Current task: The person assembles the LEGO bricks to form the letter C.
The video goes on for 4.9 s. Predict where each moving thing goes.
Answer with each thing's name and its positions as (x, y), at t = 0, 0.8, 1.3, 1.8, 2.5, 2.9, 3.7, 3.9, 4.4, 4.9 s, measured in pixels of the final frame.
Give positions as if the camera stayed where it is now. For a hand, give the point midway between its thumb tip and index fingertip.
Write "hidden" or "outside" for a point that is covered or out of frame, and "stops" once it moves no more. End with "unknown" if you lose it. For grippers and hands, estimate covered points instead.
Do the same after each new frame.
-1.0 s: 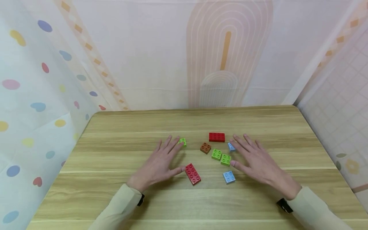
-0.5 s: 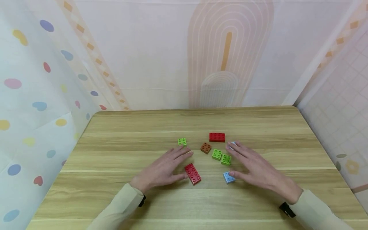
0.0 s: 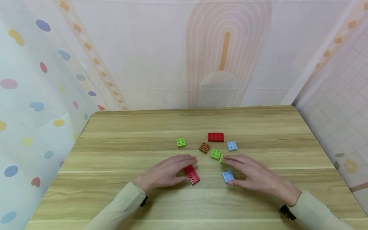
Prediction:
red 2x4 brick: (192, 174) (192, 175) (196, 174) (198, 174) (199, 174) (201, 174) (200, 174) (200, 174) (200, 174) (206, 175)
light blue 2x2 brick: (228, 177) (228, 177) (227, 175) (223, 172) (213, 169) (210, 169) (209, 171) (209, 171) (210, 171) (216, 173)
left hand: (185, 170) (185, 172) (187, 174) (190, 173) (185, 173) (187, 173) (187, 173) (187, 173) (187, 173) (193, 174)
right hand: (216, 171) (217, 178) (216, 173) (212, 170) (203, 168) (201, 168) (199, 172) (199, 172) (198, 172) (205, 172)

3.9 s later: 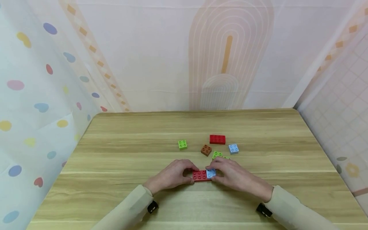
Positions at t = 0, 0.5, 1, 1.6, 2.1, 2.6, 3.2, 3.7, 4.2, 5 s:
red 2x4 brick: (202, 176) (202, 176) (208, 176) (213, 177) stops
light blue 2x2 brick: (211, 173) (212, 173) (218, 175) (224, 175) stops
lime green 2x2 brick: (183, 144) (183, 144) (183, 144) (183, 144) (183, 144) (183, 144) (183, 144) (183, 144) (188, 147) (198, 155)
left hand: (188, 175) (188, 175) (195, 176) (187, 163) (180, 148) (177, 139) (175, 142) (175, 144) (180, 146) (190, 155)
right hand: (200, 174) (200, 174) (206, 174) (212, 174) stops

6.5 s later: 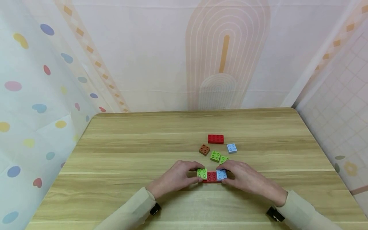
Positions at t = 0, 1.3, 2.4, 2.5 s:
right hand: (210, 174) (210, 173) (214, 160) (214, 161)

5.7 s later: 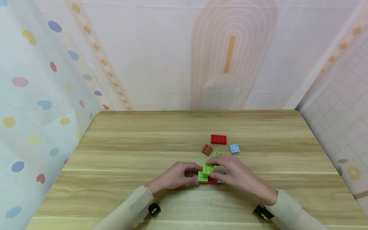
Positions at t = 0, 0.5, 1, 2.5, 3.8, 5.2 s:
right hand: (199, 169) (196, 172) (194, 174) (194, 175) (196, 174) (207, 153)

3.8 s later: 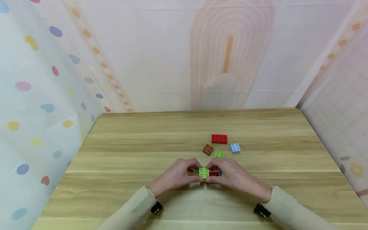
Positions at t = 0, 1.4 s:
right hand: (197, 174) (208, 153)

